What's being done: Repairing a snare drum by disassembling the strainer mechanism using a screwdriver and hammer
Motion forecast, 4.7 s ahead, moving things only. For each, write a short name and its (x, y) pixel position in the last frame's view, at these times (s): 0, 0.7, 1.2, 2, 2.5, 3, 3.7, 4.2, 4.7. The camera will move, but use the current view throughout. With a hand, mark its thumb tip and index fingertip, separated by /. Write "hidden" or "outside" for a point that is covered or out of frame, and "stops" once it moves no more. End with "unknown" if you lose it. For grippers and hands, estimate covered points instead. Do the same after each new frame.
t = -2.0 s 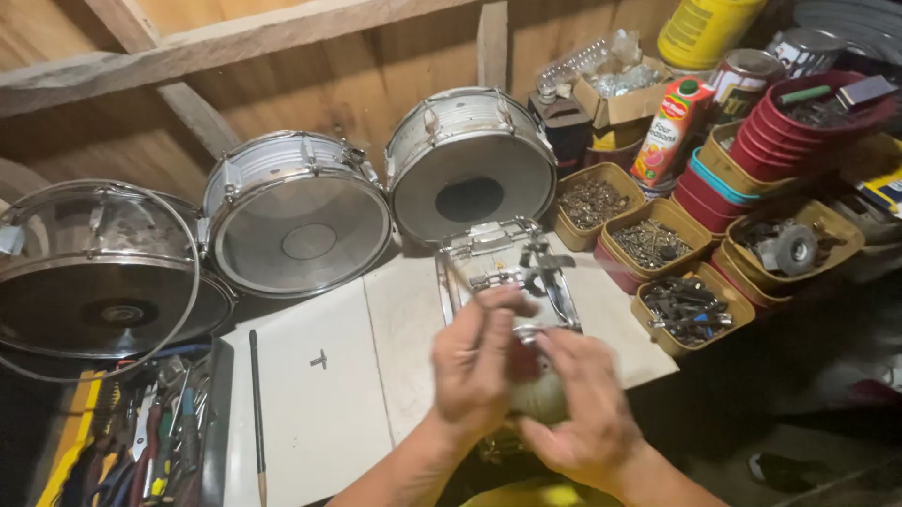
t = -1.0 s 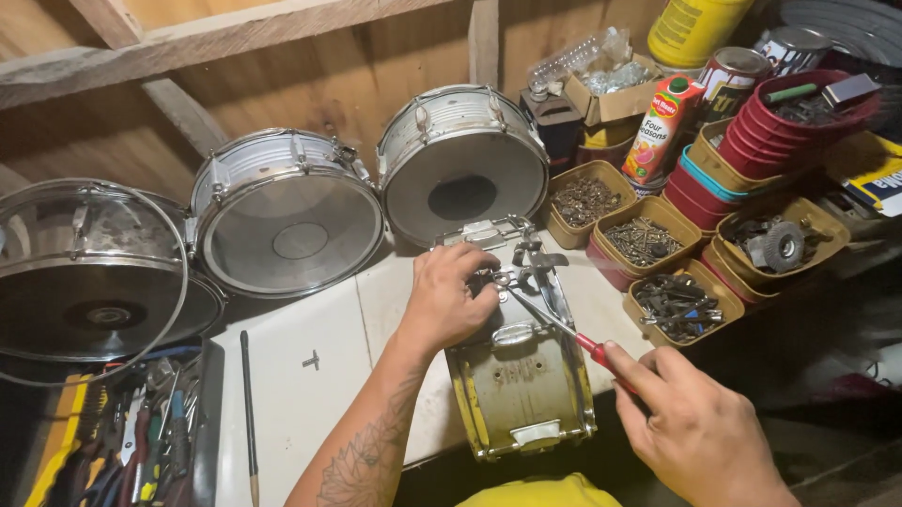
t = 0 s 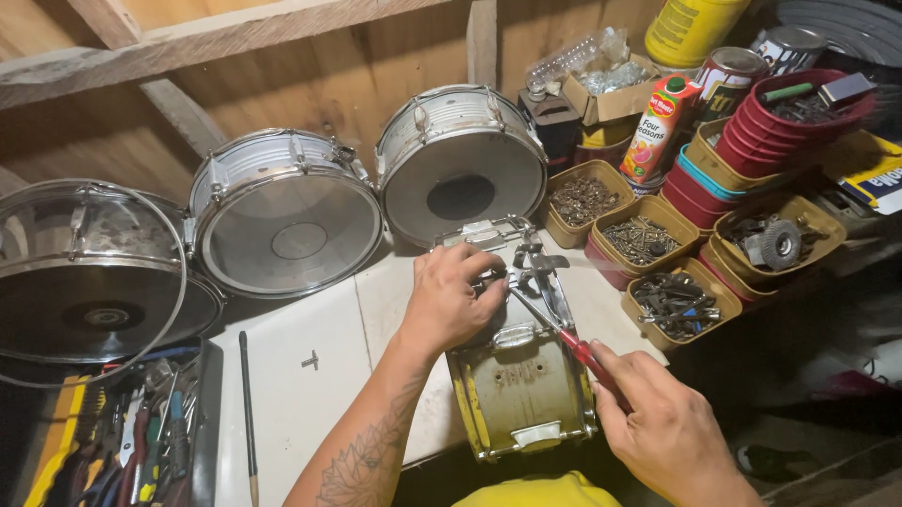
left hand: (503, 283)/(501, 272) (499, 285)/(501, 271) (511, 285)/(505, 273) (476, 290)/(479, 279) (503, 286)/(499, 276) stops

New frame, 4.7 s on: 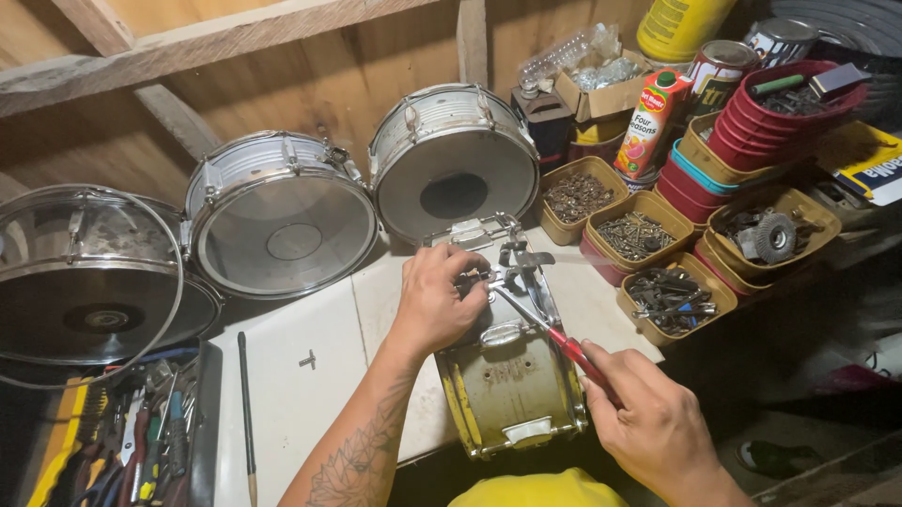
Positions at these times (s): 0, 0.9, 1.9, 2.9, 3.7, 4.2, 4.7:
translucent plastic snare strap: hidden hidden hidden hidden (600, 214) (586, 202) (582, 207)
left hand: (484, 283)/(486, 269) (462, 281)/(468, 263) (559, 275)/(517, 251) (572, 257)/(549, 237) (560, 255)/(537, 246) (555, 246)/(537, 243) (559, 245)/(540, 245)

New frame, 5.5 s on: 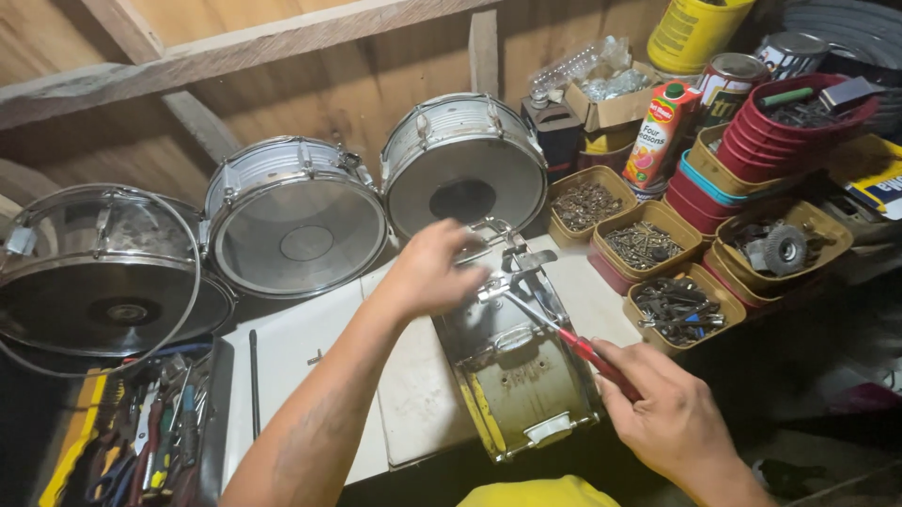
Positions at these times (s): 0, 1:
red-handled screwdriver: (582, 346) (611, 347)
left hand: (484, 271)/(481, 250) (459, 240)/(461, 240)
right hand: (603, 379)/(593, 343) (629, 383)/(632, 350)

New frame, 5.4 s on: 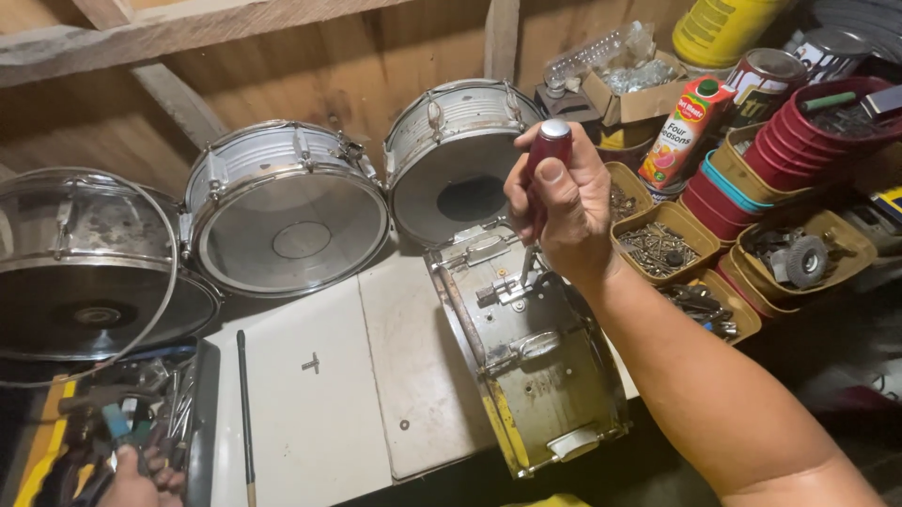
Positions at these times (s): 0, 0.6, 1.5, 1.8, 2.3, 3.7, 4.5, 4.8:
red-handled screwdriver: (541, 190) (540, 193) (539, 182) (540, 180) (545, 177) (507, 187) (533, 191) (525, 190)
blue and black claw hammer: (118, 428) (97, 469) (479, 121) (357, 51) (408, 75) (516, 158) (357, 14) (356, 35)
left hand: (122, 447)/(152, 452) (151, 481)/(148, 497) (441, 223)/(440, 137) (437, 212)/(444, 147) (449, 162)/(457, 199) (461, 217)/(494, 155) (318, 201)/(332, 171) (270, 248)/(278, 226)
right hand: (546, 162)/(523, 151) (533, 176)/(513, 166) (521, 194)/(514, 214) (519, 193)/(514, 213) (529, 189)/(520, 211) (492, 198)/(496, 214) (513, 205)/(509, 221) (503, 201)/(508, 222)

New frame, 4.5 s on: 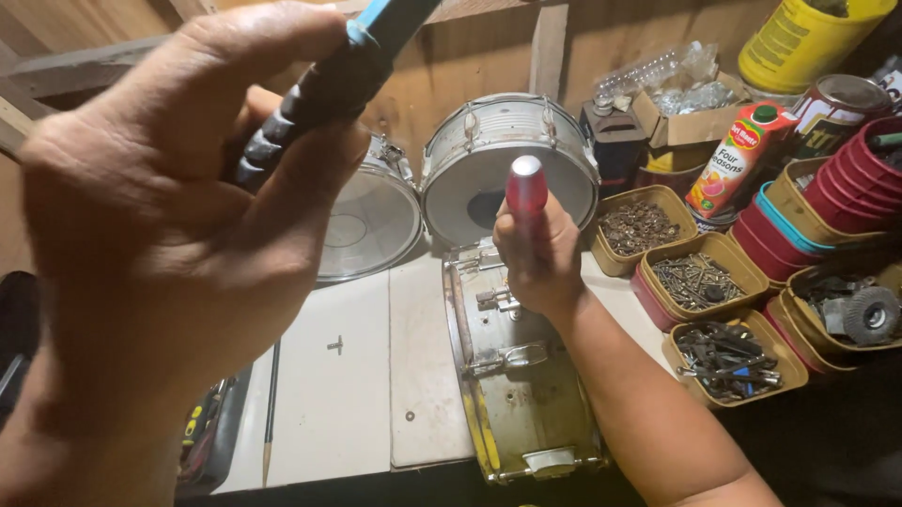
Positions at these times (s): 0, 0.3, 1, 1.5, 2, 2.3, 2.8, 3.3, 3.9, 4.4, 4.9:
red-handled screwdriver: (527, 208) (521, 206) (527, 208) (534, 212) (540, 208) (539, 208) (525, 203) (529, 205) (544, 196) (540, 196) (538, 189)
blue and black claw hammer: (374, 35) (387, 51) (160, 51) (180, 59) (268, 90) (325, 116) (348, 84) (326, 69) (376, 124) (389, 134) (422, 138)
left hand: (327, 198)/(341, 173) (292, 236)/(301, 217) (289, 262)/(293, 244) (279, 274)/(280, 259) (289, 277)/(287, 262) (310, 242)/(306, 218) (367, 197)/(361, 147) (310, 264)/(323, 213) (358, 239)/(366, 186) (360, 230)/(356, 180) (374, 205)/(374, 158)
right hand: (504, 220)/(504, 235) (496, 215)/(503, 235) (499, 217)/(499, 232) (513, 213)/(507, 223) (519, 222)/(509, 226) (515, 222)/(509, 233) (500, 218)/(502, 235) (508, 223)/(504, 235) (516, 209)/(518, 223) (513, 206)/(515, 218) (510, 203)/(509, 208)

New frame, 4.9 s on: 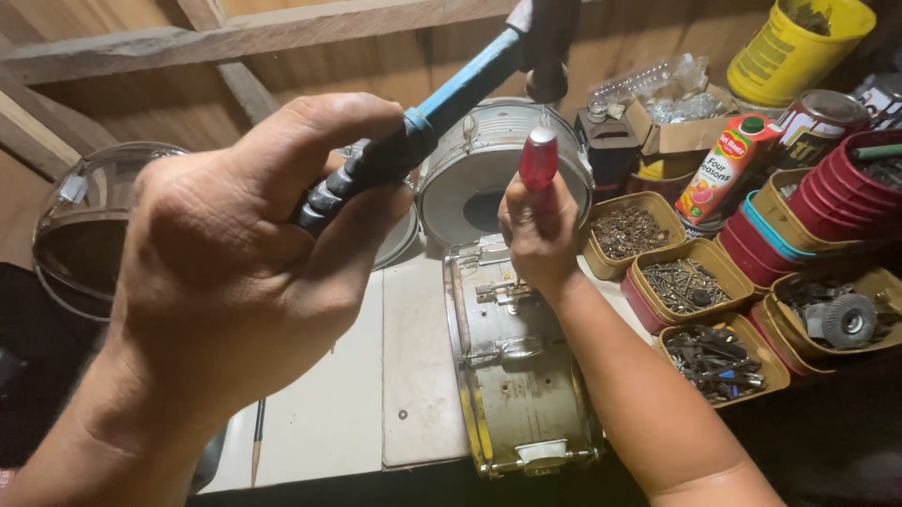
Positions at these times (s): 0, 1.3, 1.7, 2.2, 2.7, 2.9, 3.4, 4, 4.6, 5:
red-handled screwdriver: (537, 180) (566, 192) (722, 246) (698, 339) (682, 399) (677, 417) (652, 403) (597, 369) stops
blue and black claw hammer: (440, 113) (309, 231) (291, 387) (300, 433) (154, 393) hidden hidden hidden hidden hidden
left hand: (392, 174)/(395, 129) (285, 297)/(261, 245) (287, 420)/(278, 409) (302, 468)/(293, 450) (175, 412)/(174, 414) (245, 384)/(239, 378) (391, 403)/(390, 380) (404, 435)/(414, 430) (399, 441)/(408, 424) (401, 438)/(410, 419)
right hand: (511, 193)/(509, 199) (549, 187)/(534, 205) (735, 260)/(693, 229) unknown

